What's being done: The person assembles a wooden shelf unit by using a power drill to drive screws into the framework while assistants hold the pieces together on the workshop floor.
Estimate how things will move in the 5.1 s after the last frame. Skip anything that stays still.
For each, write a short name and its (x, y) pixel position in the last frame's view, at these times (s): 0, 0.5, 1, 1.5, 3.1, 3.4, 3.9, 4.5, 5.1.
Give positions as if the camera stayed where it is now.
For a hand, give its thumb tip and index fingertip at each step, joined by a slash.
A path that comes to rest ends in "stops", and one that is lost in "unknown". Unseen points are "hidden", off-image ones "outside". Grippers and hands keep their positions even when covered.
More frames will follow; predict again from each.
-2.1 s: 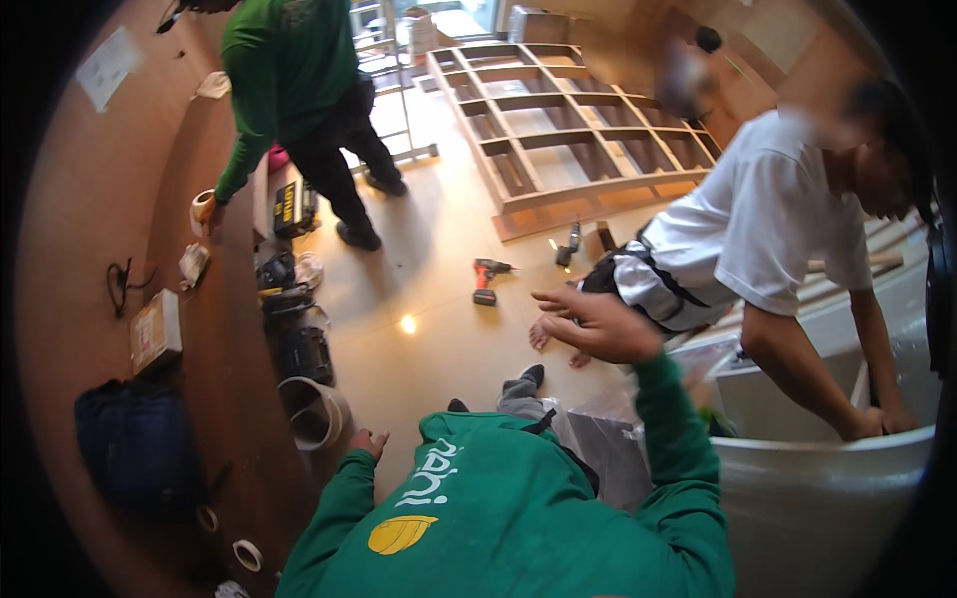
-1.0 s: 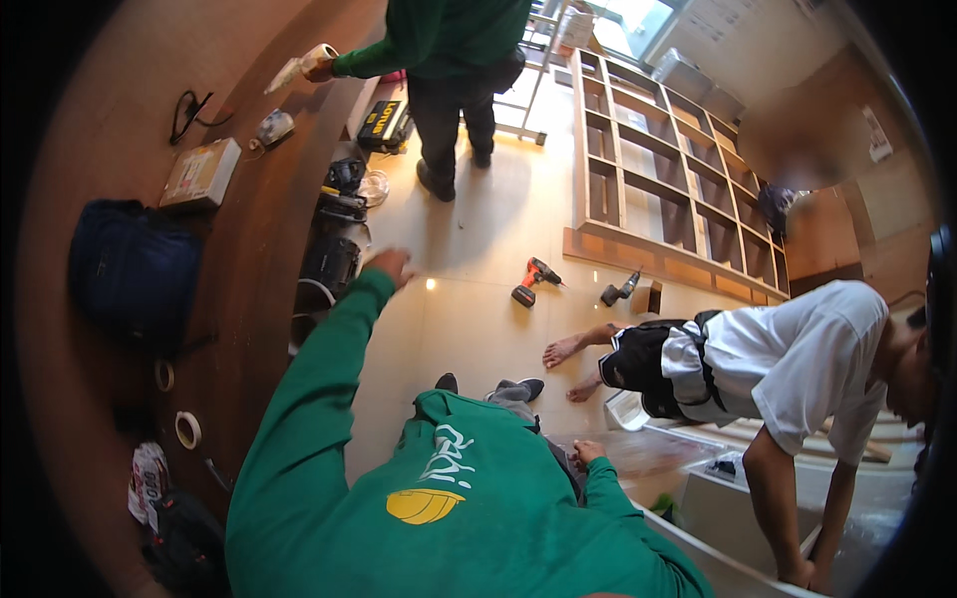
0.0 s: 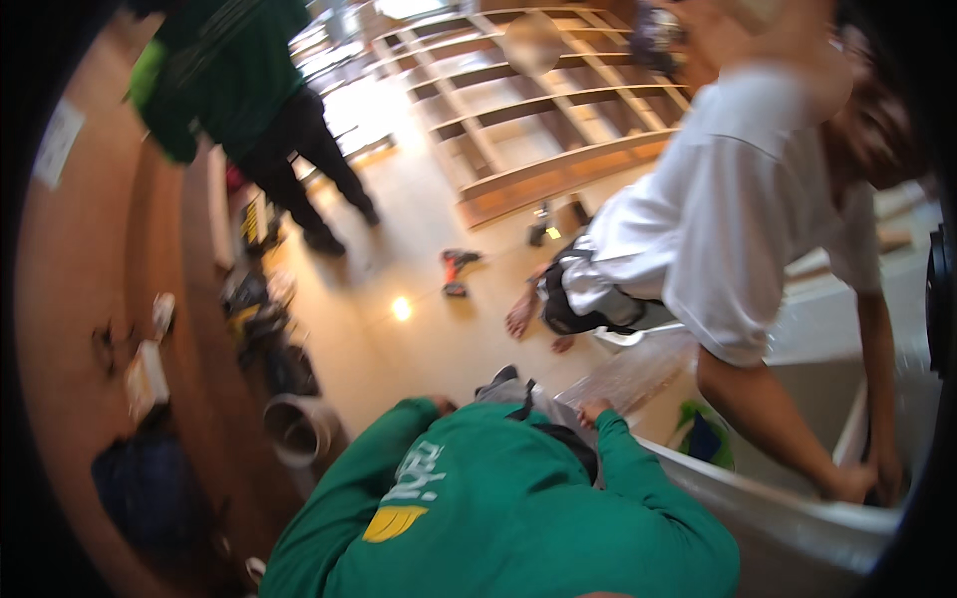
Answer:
left hand: (457, 423)/(461, 419) (479, 408)/(478, 410) (421, 333)/(427, 332) (367, 314)/(367, 308) (406, 171)/(404, 173) (366, 239)/(363, 246) (372, 249)/(366, 258) (510, 128)/(542, 122) (375, 215)/(364, 219)
right hand: (578, 410)/(579, 420) (570, 384)/(570, 389) (549, 364)/(549, 370) (534, 365)/(532, 372) (514, 278)/(513, 286) (471, 228)/(478, 237) (447, 240)/(456, 240) (514, 134)/(480, 122) (520, 280)/(522, 292)

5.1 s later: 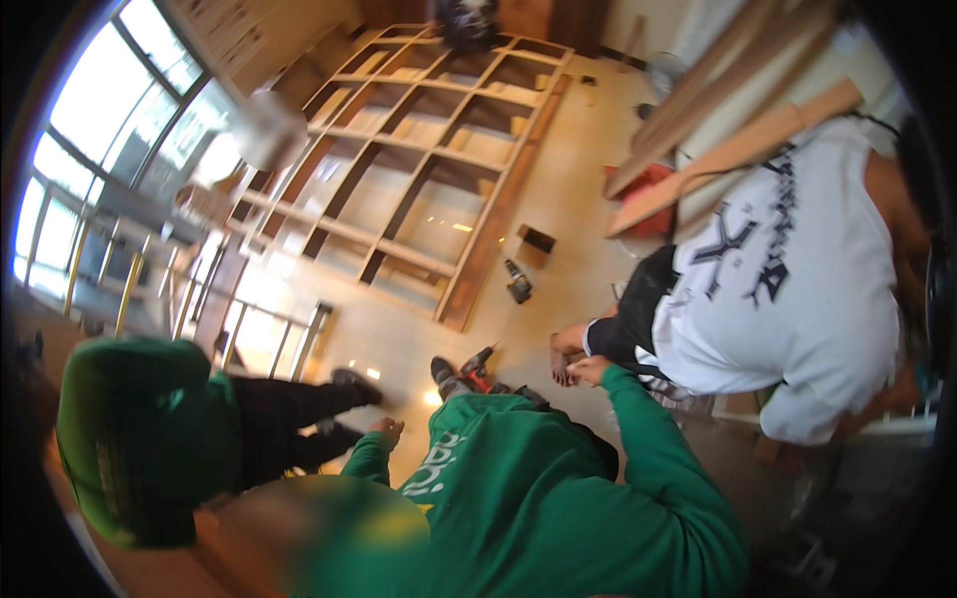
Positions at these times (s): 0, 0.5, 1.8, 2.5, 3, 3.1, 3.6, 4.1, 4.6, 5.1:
left hand: (402, 422)/(392, 427) (392, 418)/(384, 400) outside outside outside outside outside/(421, 566) (364, 305)/(371, 296) (304, 246)/(298, 248) (356, 222)/(355, 227)
right hand: (568, 371)/(572, 371) (592, 404)/(597, 410) (581, 398)/(587, 405) (586, 406)/(595, 409) (584, 402)/(590, 408) (582, 401)/(588, 408) (581, 404)/(589, 409) (581, 414)/(586, 422) (547, 359)/(553, 368) (567, 360)/(575, 368)

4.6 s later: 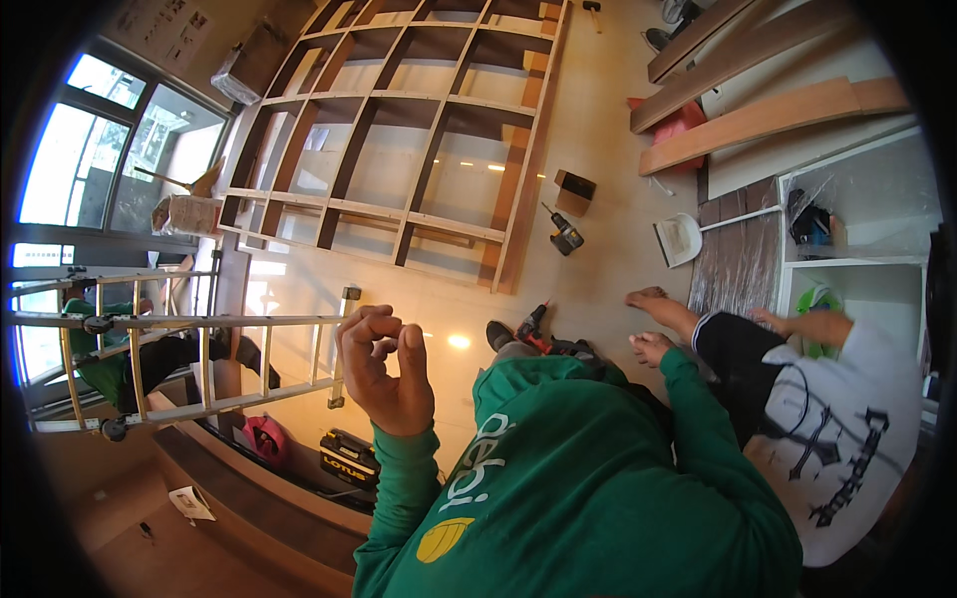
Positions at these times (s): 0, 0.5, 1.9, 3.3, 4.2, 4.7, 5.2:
gray and yellow cordless drill: (565, 233) (565, 233) (565, 233) (565, 233) (560, 234) (579, 218) (567, 115)
left hand: (412, 325)/(397, 325) (475, 265)/(468, 268) (679, 180)/(661, 174) (592, 181)/(580, 192) (573, 240)/(562, 247) (586, 226)/(578, 232) (572, 126)/(563, 115)
right hand: (631, 338)/(633, 344) (649, 337)/(653, 341) (716, 228)/(712, 229) (642, 130)/(642, 134) (549, 114)/(531, 100) (558, 113)/(545, 102) (578, 126)/(566, 103)

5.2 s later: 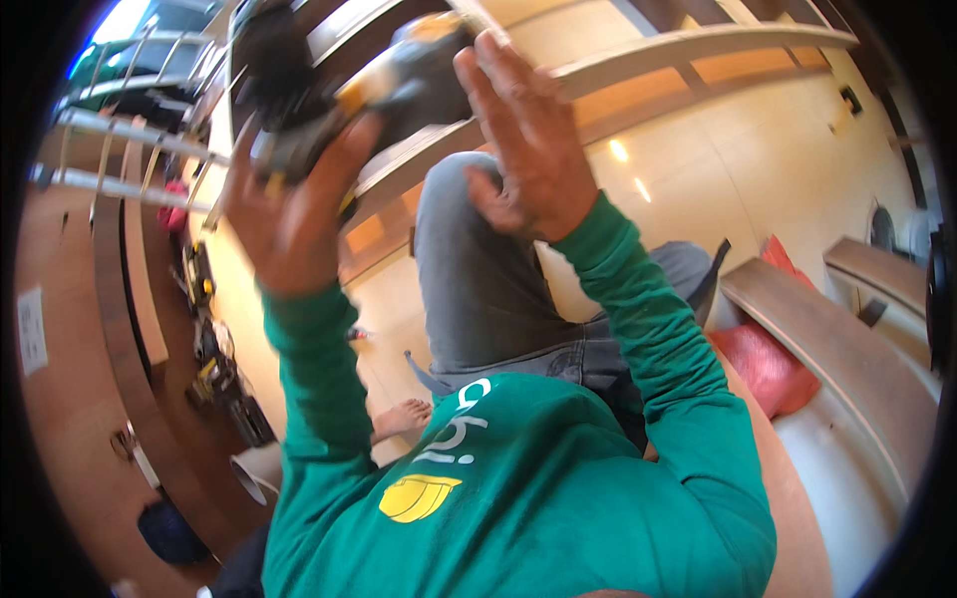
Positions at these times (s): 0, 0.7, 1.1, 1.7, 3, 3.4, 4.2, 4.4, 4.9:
gray and yellow cordless drill: (341, 102) (663, 179) (654, 205) (650, 214) (617, 215) (633, 232) (634, 231) (627, 217) (607, 203)
left hand: (366, 149)/(346, 96) outside (504, 36)/(485, 34) (301, 224)/(309, 236) (293, 216)/(304, 220) (469, 178)/(471, 166) (614, 220)/(614, 197) (622, 186)/(591, 160) (620, 143)/(609, 136)
right hand: (496, 161)/(471, 63) (667, 152)/(664, 156) (661, 182)/(652, 184) (663, 191)/(651, 192) (628, 194)/(618, 198) (639, 215)/(635, 215) (644, 210)/(635, 211) (637, 202)/(626, 201) (597, 201)/(598, 189)

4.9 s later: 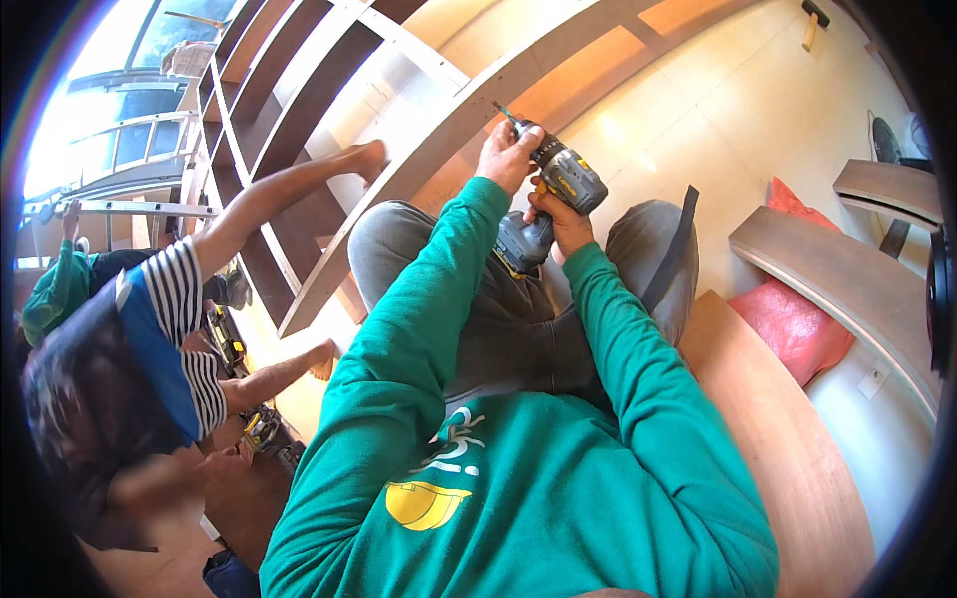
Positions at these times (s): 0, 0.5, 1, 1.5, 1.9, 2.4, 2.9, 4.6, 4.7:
left hand: (537, 129)/(531, 126) (538, 134)/(526, 133) (537, 129)/(530, 128) (533, 127)/(532, 122) (535, 129)/(535, 122) (535, 128)/(534, 121) (480, 102)/(494, 99) (492, 118)/(496, 121) (490, 118)/(496, 121)

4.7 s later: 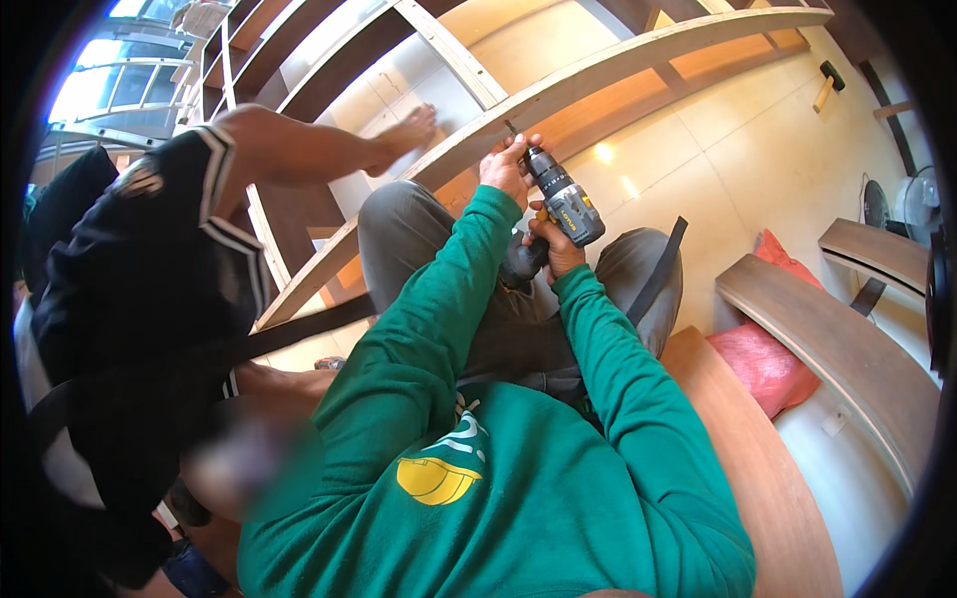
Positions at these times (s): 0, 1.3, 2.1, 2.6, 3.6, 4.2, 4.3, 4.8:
left hand: (517, 135)/(522, 138) (515, 140)/(525, 141) (529, 151)/(529, 157) (528, 155)/(512, 157) (501, 151)/(502, 157) (501, 130)/(506, 137) (501, 127)/(505, 135) (495, 130)/(497, 139)

